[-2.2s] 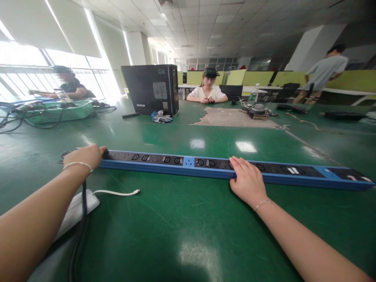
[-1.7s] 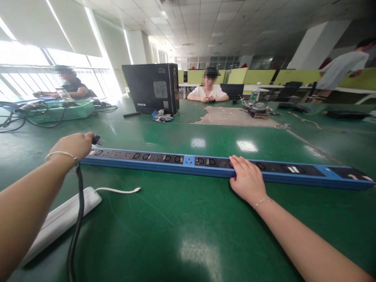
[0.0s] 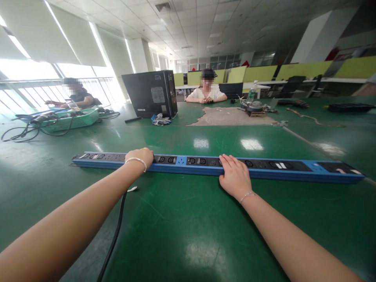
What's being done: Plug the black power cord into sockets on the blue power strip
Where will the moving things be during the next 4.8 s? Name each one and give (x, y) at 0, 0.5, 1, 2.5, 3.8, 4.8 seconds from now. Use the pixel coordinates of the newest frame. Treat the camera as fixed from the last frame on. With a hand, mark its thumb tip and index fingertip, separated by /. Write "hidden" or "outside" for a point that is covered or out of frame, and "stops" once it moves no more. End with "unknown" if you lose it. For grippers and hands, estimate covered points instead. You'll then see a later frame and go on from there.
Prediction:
black power cord with plug: (121, 213) (120, 214) (120, 218) (125, 220) (128, 219) (126, 210)
left hand: (152, 153)/(148, 157) (154, 153)/(149, 157) (155, 153)/(148, 158) (155, 154)/(148, 157) (156, 154)/(147, 158) (149, 137)/(140, 145)
right hand: (224, 173)/(220, 157) (224, 173)/(220, 157) (224, 173)/(220, 157) (224, 174)/(221, 157) (216, 172)/(219, 158) (216, 172)/(219, 158)

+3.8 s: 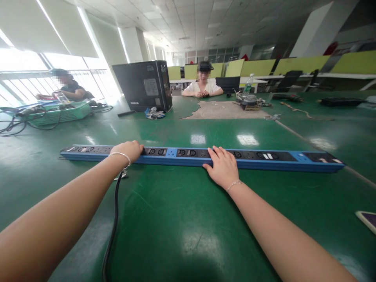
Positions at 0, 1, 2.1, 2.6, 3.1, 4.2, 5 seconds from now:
black power cord with plug: (116, 208) (113, 199) (143, 205) (143, 210) (142, 207) (144, 199) (141, 192)
left hand: (145, 146)/(137, 150) (137, 127)/(128, 136) (174, 144)/(167, 151) (173, 148)/(169, 151) (176, 149)/(170, 156) (172, 154)/(175, 147) (164, 147)/(166, 140)

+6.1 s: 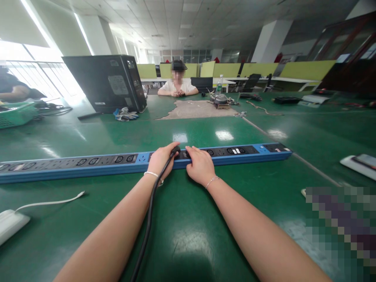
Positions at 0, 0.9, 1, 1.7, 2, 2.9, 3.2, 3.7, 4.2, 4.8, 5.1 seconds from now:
black power cord with plug: (150, 208) (152, 216) (154, 219) (155, 216) (156, 210) (158, 209) (160, 207) (241, 202) (242, 205) (239, 209) (233, 209)
left hand: (176, 153)/(179, 144) (174, 160)/(176, 146) (171, 160)/(173, 146) (167, 172)/(167, 156) (168, 172)/(169, 157) (172, 173)/(173, 157) stops
right hand: (191, 163)/(186, 147) (173, 168)/(166, 159) (173, 167)/(169, 160) (176, 164)/(169, 158) (175, 164)/(169, 157) (177, 155)/(176, 150) (177, 151)/(177, 147) (235, 138)/(231, 135) (224, 145)/(221, 144) (222, 148)/(219, 145) (221, 150)/(219, 146)

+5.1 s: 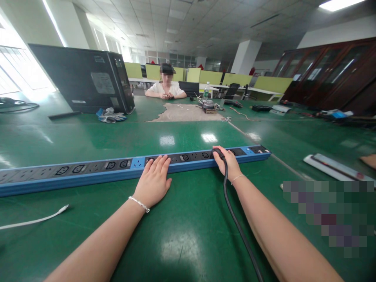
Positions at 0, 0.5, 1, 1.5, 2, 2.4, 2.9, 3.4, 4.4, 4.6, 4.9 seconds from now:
black power cord with plug: (229, 207) (229, 206) (229, 205) (229, 209) (230, 205) (240, 205) (268, 204) (266, 204) (263, 206) stops
right hand: (215, 153)/(213, 149) (215, 154)/(215, 147) (214, 154)/(214, 148) (213, 153)/(214, 148) (215, 152)/(213, 149) (221, 147)/(217, 146) (250, 144)/(249, 147) (244, 146)/(245, 146) (242, 149)/(242, 146) stops

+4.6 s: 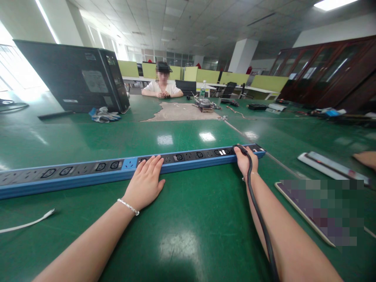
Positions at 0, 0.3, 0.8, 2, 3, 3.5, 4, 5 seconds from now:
black power cord with plug: (256, 205) (257, 207) (254, 205) (261, 203) (265, 202) (264, 203) (265, 204) (269, 205)
right hand: (236, 148)/(236, 146) (236, 149)/(237, 146) (236, 150)/(237, 147) (243, 145)/(241, 144) (246, 146)/(247, 144) (244, 148)/(243, 147) (256, 152)/(257, 144) (250, 150)/(246, 144)

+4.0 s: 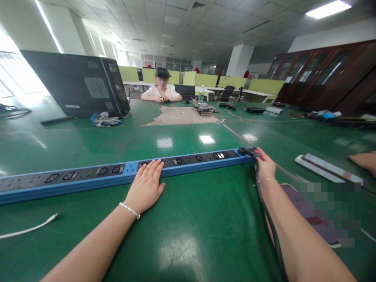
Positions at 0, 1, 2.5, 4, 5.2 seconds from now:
black power cord with plug: (264, 207) (268, 208) (269, 206) (255, 203) (243, 207)
right hand: (254, 155)/(254, 148) (247, 154)/(244, 148) (244, 150)/(247, 153) (232, 147)/(232, 155) (213, 154)/(217, 157)

